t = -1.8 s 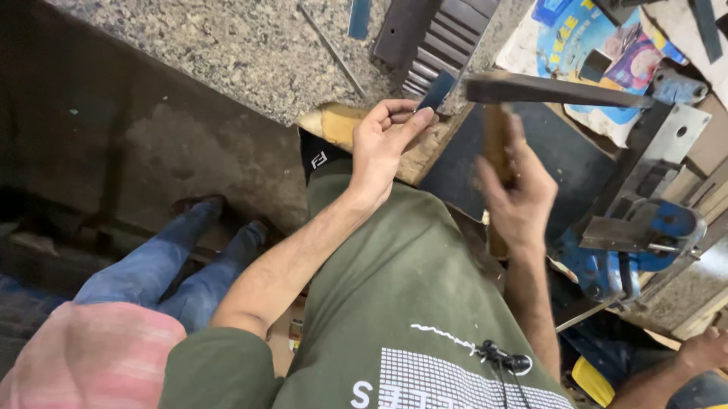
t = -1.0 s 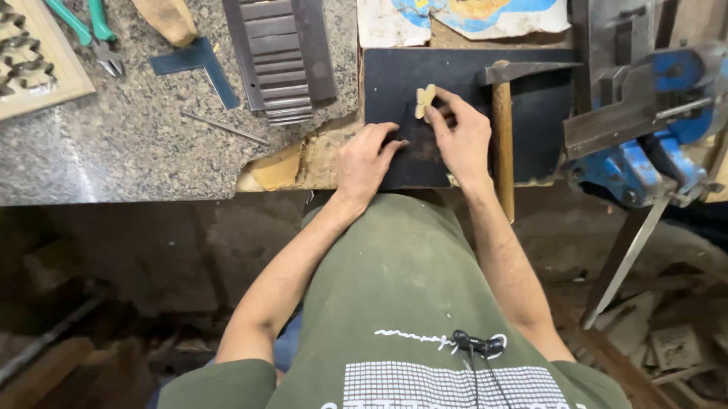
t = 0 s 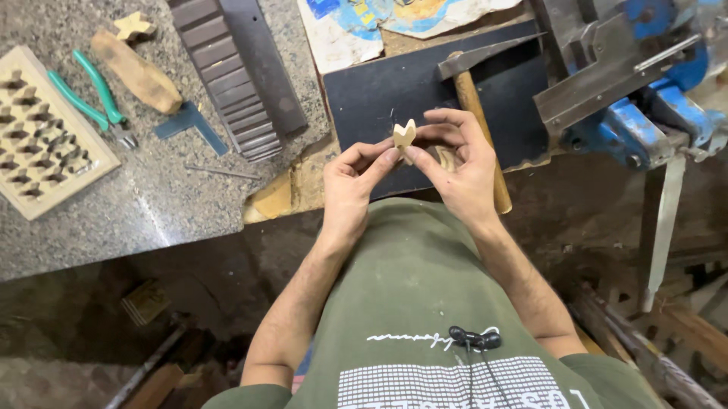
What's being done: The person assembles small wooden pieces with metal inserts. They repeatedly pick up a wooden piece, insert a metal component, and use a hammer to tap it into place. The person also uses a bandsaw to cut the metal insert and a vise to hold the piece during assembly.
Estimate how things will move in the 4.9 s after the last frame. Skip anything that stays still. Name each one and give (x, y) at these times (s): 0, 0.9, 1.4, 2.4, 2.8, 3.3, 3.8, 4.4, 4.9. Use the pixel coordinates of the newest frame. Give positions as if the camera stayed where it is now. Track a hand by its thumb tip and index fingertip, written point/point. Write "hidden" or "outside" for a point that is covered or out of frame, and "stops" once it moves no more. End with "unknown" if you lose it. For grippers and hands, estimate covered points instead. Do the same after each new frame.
bent blue metal strip: (394, 119) (400, 130) (420, 172) (417, 151) (417, 146) outside outside outside outside
small notched wooden piece: (404, 135) (424, 152) (456, 182) (456, 186) (412, 131) stops
long steel lever handle: (664, 233) (664, 233) (664, 233) (664, 233) (664, 233) (634, 197) (625, 218) (605, 213) (604, 224)
left hand: (391, 154)/(394, 144) (411, 169)/(404, 132) (412, 188)/(406, 151) (406, 203)/(429, 190) (396, 149)/(404, 136) outside outside outside outside
right hand: (413, 149)/(424, 124) (420, 186)/(438, 144) (449, 207)/(477, 169) (471, 206)/(477, 173) (442, 160)/(450, 115) (620, 246)/(631, 248) (646, 267)/(659, 268) (623, 261)/(633, 263) (620, 261)/(632, 261)

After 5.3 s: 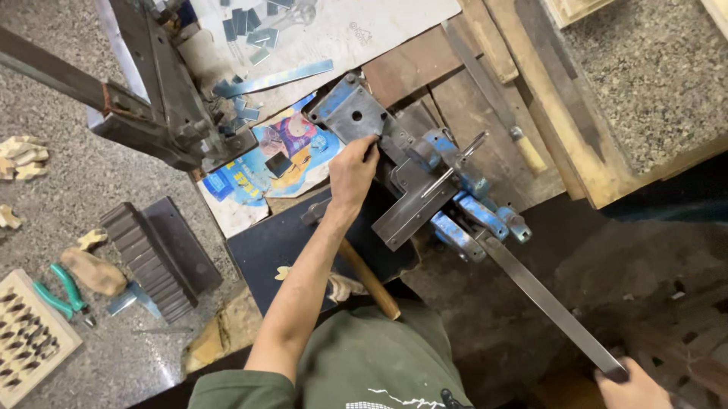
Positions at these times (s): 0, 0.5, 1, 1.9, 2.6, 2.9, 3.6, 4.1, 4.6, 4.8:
bent blue metal strip: (373, 145) (371, 148) (371, 150) (250, 293) (194, 327) (193, 346) (199, 352) stops
small notched wooden piece: (283, 274) hidden hidden hidden (246, 313) (238, 326) (216, 340) (234, 339) (226, 355) (232, 346)
long steel lever handle: (554, 307) (548, 304) (553, 315) (554, 332) stops
left hand: (373, 148)/(371, 139) (375, 149)/(375, 139) (378, 149)/(379, 139) (252, 301)/(247, 271) (185, 342)/(191, 309) (180, 357)/(189, 321) (189, 362)/(192, 331) (192, 361)/(193, 329) (188, 369)/(190, 338) (189, 366)/(194, 338)
right hand: (588, 362)/(601, 353) (587, 360)/(598, 356) (591, 380)/(600, 366) (263, 308)/(255, 295) (227, 326)/(220, 297) (215, 336)/(211, 313) (183, 362)/(192, 337) (211, 352)/(211, 334) (206, 377)/(198, 354) (213, 367)/(205, 346)

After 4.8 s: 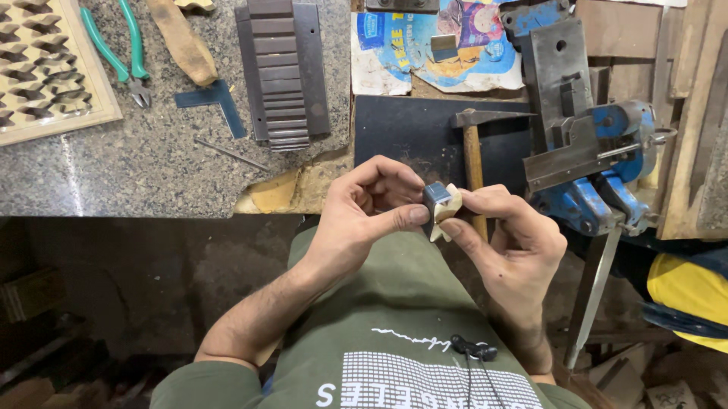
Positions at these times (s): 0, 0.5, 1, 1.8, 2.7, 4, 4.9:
bent blue metal strip: (436, 200) (435, 199) (434, 183) (510, 118) (544, 72) (552, 73) (451, 137)
small notched wooden piece: (447, 211) (443, 211) (444, 194) (434, 169) (434, 169) hidden (435, 165)
long steel lever handle: (595, 299) (595, 299) (595, 299) (595, 299) (527, 284) (562, 298) (634, 323)
left hand: (421, 213)/(415, 185) (421, 212)/(417, 180) (420, 193)/(419, 166) (508, 130)/(510, 118) (540, 71)/(551, 64) (540, 71)/(557, 68) (436, 144)/(440, 140)
right hand: (445, 224)/(462, 197) (446, 222)/(465, 196) (450, 202)/(463, 183) (577, 259)/(605, 258) (545, 320)/(551, 324) (560, 341)/(569, 334) (424, 170)/(439, 147)

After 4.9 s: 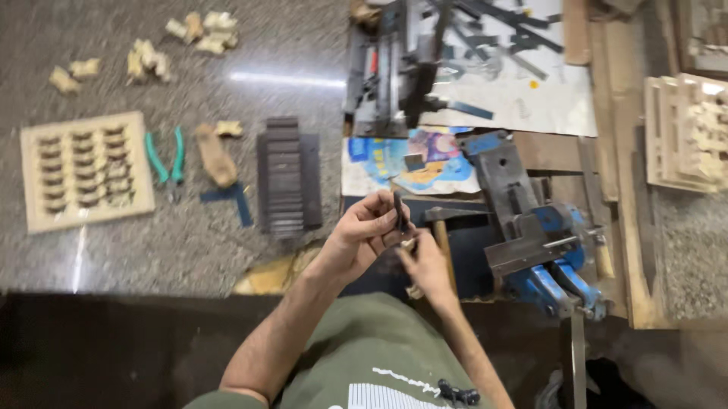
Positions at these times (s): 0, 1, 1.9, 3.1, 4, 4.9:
bent blue metal strip: (399, 210) (414, 245) (424, 258) stops
small notched wooden piece: (408, 243) (438, 257) (442, 269) (452, 266) (449, 275) (449, 276)
left hand: (388, 215)/(393, 212) (404, 246)/(408, 242) (410, 255)/(416, 257) (416, 251)/(425, 253) stops
right hand: (398, 247)/(411, 228) (438, 264)/(460, 230) (433, 277)/(465, 240) (447, 271)/(471, 238) (448, 279)/(476, 246) (444, 277)/(472, 246)

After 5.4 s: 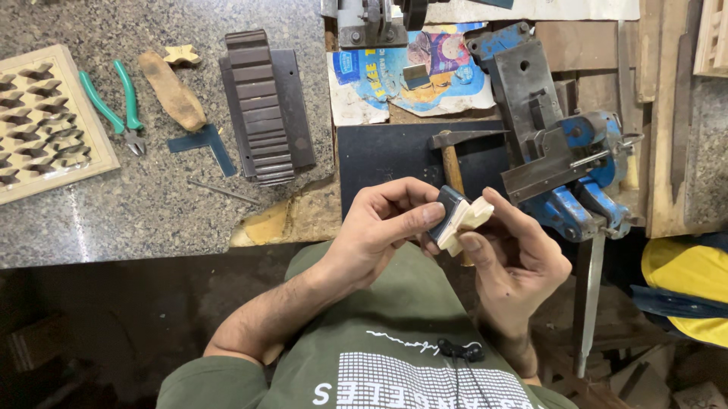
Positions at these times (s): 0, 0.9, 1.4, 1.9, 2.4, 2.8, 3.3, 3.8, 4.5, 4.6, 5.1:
wooden-handled hammer: (453, 177) (453, 177) (453, 177) (465, 170) (396, 189) (339, 178) (335, 173) (416, 171) (443, 185) stops
bent blue metal strip: (446, 211) (372, 185) (347, 197) (300, 164) (279, 125) (275, 123) (271, 127) (268, 128) (363, 199) (380, 195) (403, 202)
small notched wooden piece: (465, 225) (401, 176) (401, 176) (401, 176) (401, 176) (401, 176) (401, 176) (401, 176) (387, 190) (401, 192) (445, 197)
left hand: (430, 210)/(444, 205) (362, 202)/(366, 177) (354, 226)/(336, 184) (313, 182)/(286, 149) (294, 136)/(268, 109) (290, 134)/(262, 105) (288, 136)/(261, 108) (281, 142)/(256, 112) (367, 195)/(371, 183) (372, 196)/(380, 189) (395, 202)/(399, 177)
right hand: (466, 229)/(496, 190) (399, 195)/(396, 170) (356, 201)/(351, 201) (453, 182)/(476, 164) (386, 223)/(413, 188) (340, 208)/(351, 172) (332, 200)/(344, 162) (413, 195)/(428, 166) (385, 190)/(393, 179) (404, 197)/(408, 177) (442, 204)/(452, 173)

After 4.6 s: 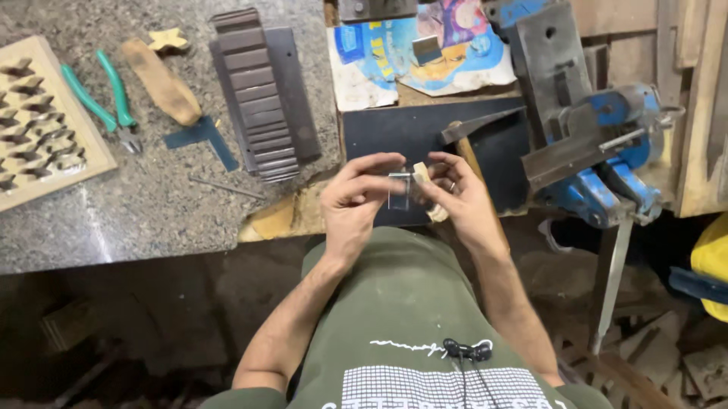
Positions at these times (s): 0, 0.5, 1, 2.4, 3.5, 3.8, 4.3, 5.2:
bent blue metal strip: (399, 190) (425, 196) (430, 199) (464, 225) (425, 176) (451, 182) (539, 216) (551, 56)
small notched wooden piece: (423, 182) (469, 190) (450, 208) (477, 236) (422, 185) (418, 174) stops
long steel lever handle: (612, 284) (612, 284) (612, 284) (612, 284) (612, 284) (612, 284) (612, 284) (538, 267)
left hand: (390, 191)/(398, 184) (416, 198)/(419, 168) (422, 200)/(426, 171) (455, 226)/(448, 205) (426, 192)/(428, 175) (432, 190)/(438, 175) (534, 207)/(545, 190) (542, 61)/(559, 47)
right hand: (426, 185)/(430, 163) (468, 197)/(480, 160) (458, 220)/(473, 182) (480, 244)/(500, 210) (433, 187)/(437, 167) (457, 196)/(478, 164) (542, 231)/(555, 214) (557, 301)/(562, 307)

